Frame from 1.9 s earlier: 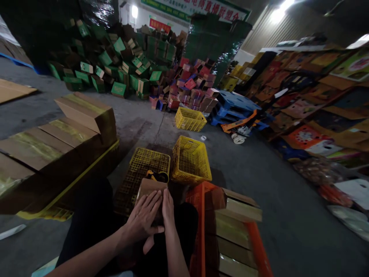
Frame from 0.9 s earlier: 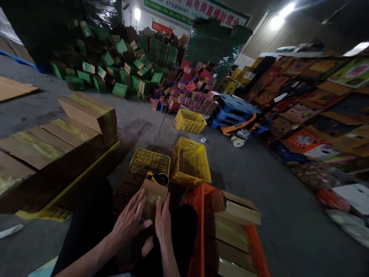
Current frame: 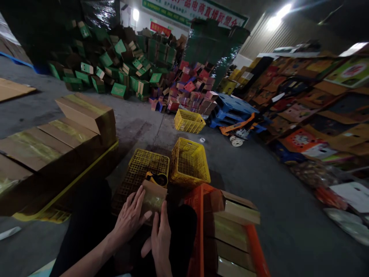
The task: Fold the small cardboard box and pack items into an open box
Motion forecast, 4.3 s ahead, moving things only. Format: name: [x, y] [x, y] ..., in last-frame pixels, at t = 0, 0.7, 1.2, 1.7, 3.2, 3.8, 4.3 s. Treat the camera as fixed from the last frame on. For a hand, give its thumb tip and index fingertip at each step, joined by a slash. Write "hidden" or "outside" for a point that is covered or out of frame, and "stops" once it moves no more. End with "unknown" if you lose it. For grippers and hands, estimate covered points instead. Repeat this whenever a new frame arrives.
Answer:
left hand: [149, 212]/[145, 190] [147, 217]/[154, 199] [148, 212]/[153, 196] [141, 217]/[142, 197] [161, 228]/[165, 210] [148, 224]/[151, 207] [130, 217]/[135, 203]
right hand: [157, 215]/[165, 201] [147, 207]/[155, 192] [148, 223]/[155, 204] [155, 213]/[160, 199] [174, 213]/[166, 207] unknown

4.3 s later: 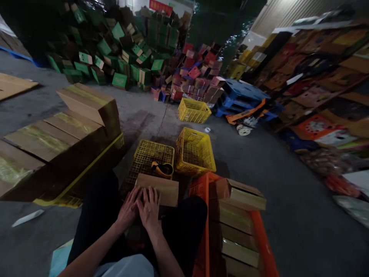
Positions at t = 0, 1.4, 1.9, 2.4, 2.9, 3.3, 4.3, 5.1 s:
left hand: [139, 203]/[144, 191] [138, 200]/[136, 186] [147, 200]/[152, 189] [138, 193]/[140, 181] [139, 193]/[137, 180] [137, 194]/[141, 182] [140, 189]/[140, 178] [166, 202]/[170, 189]
right hand: [139, 200]/[144, 189] [165, 202]/[169, 194] [147, 195]/[152, 186] [152, 197]/[155, 187] [151, 195]/[157, 186] [136, 190]/[140, 181] [163, 192]/[167, 183] [175, 195]/[174, 188]

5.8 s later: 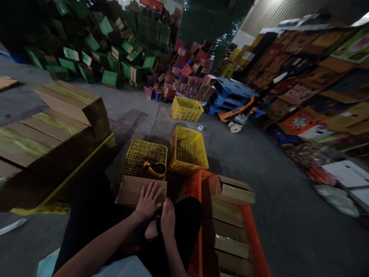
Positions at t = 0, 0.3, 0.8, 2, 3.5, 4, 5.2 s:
left hand: [158, 201]/[161, 188] [152, 199]/[156, 187] [133, 194]/[130, 181] [128, 191]/[128, 180] [153, 205]/[153, 189] [143, 200]/[148, 188] [131, 193]/[130, 181]
right hand: [166, 202]/[164, 196] [155, 195]/[159, 188] [154, 196]/[159, 188] [142, 201]/[146, 189] [157, 202]/[161, 197] [147, 199]/[157, 189] [158, 190]/[164, 183]

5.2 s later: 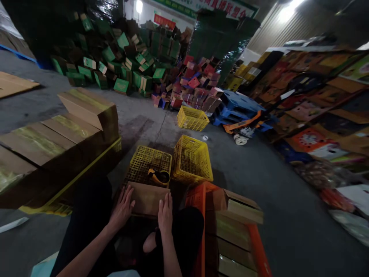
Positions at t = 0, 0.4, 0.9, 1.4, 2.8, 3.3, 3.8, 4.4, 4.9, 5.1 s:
small brown cardboard box: [147, 200] [148, 201] [141, 195] [154, 201] [156, 204] stops
left hand: [133, 201]/[134, 188] [128, 201]/[125, 191] [145, 205]/[146, 185] [159, 220]/[171, 202] [136, 221]/[145, 203] [136, 221]/[144, 201] [146, 221]/[157, 207] [146, 215]/[154, 199] [146, 206]/[152, 191] [144, 206]/[152, 193]
right hand: [161, 201]/[167, 193] [170, 205]/[167, 201] unknown

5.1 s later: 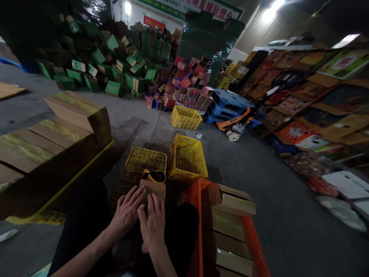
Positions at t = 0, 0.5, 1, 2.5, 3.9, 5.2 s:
left hand: [139, 205]/[146, 192] [142, 206]/[146, 190] [147, 205]/[153, 192] [145, 204]/[152, 192] [142, 218]/[148, 206] [139, 218]/[145, 208]
right hand: [140, 209]/[148, 194] [156, 202]/[158, 190] [158, 211]/[161, 197] [151, 208]/[160, 193] [158, 208]/[162, 194] [136, 204]/[138, 191]

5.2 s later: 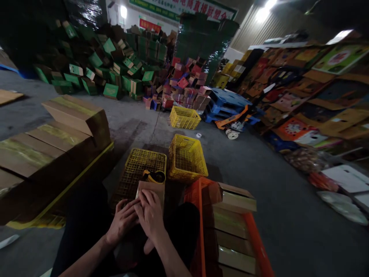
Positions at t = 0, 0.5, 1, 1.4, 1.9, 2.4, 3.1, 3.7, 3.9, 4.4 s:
left hand: [140, 218]/[145, 208] [140, 217]/[145, 206] [140, 216]/[145, 206] [140, 217]/[145, 206] [141, 217]/[146, 206] [140, 215]/[145, 205] [145, 203]/[149, 187] [144, 215]/[143, 197] [145, 215]/[142, 196] [136, 222]/[139, 207]
right hand: [136, 204]/[137, 191] [156, 214]/[155, 200] [168, 198]/[163, 190] [167, 214]/[162, 204] [164, 214]/[160, 204] [156, 206]/[153, 197] [158, 203]/[164, 189] [153, 208]/[161, 194] [150, 215]/[155, 199] [142, 209]/[144, 196]

